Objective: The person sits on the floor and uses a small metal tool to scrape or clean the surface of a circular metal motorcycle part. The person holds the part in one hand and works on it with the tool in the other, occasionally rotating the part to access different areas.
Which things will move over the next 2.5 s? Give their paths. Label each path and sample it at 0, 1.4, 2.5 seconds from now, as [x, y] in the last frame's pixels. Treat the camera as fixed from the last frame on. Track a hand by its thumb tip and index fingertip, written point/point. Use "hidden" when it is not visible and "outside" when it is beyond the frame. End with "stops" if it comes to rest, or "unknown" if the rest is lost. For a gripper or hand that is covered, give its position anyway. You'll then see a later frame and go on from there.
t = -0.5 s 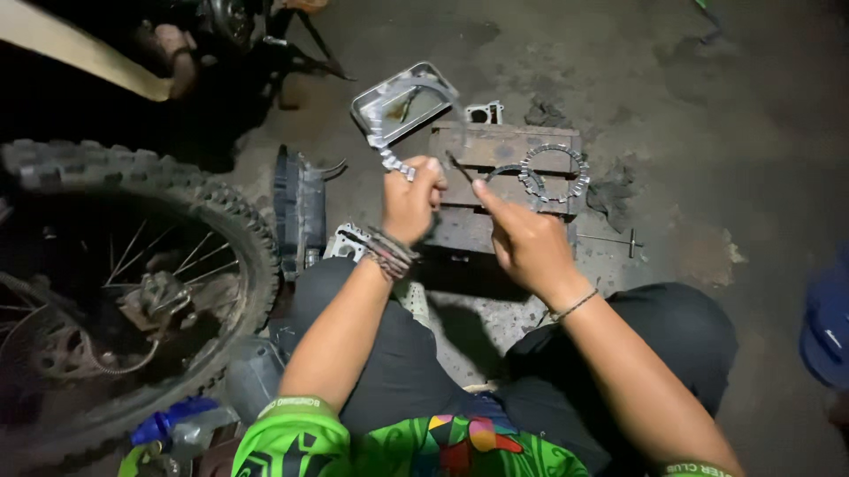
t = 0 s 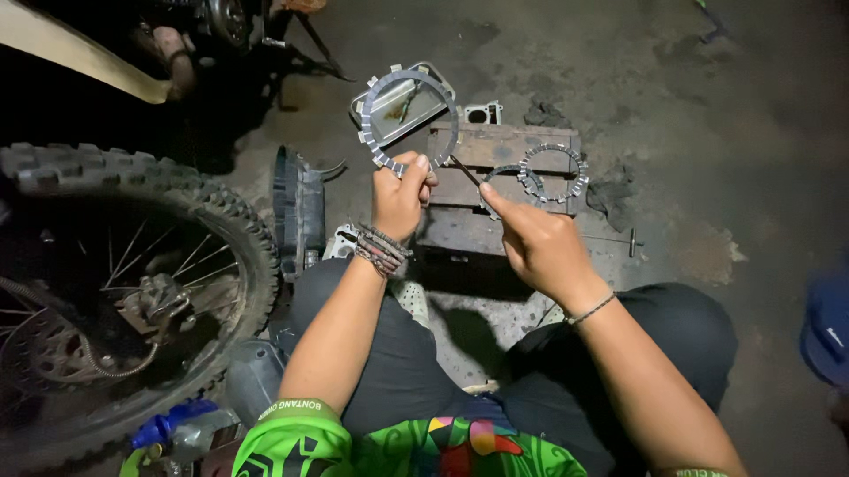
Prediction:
toothed metal clutch plate ring: [407, 121] [399, 118] [429, 134]
left hand: [426, 156]/[434, 180] [416, 154]/[427, 179] [441, 166]/[449, 191]

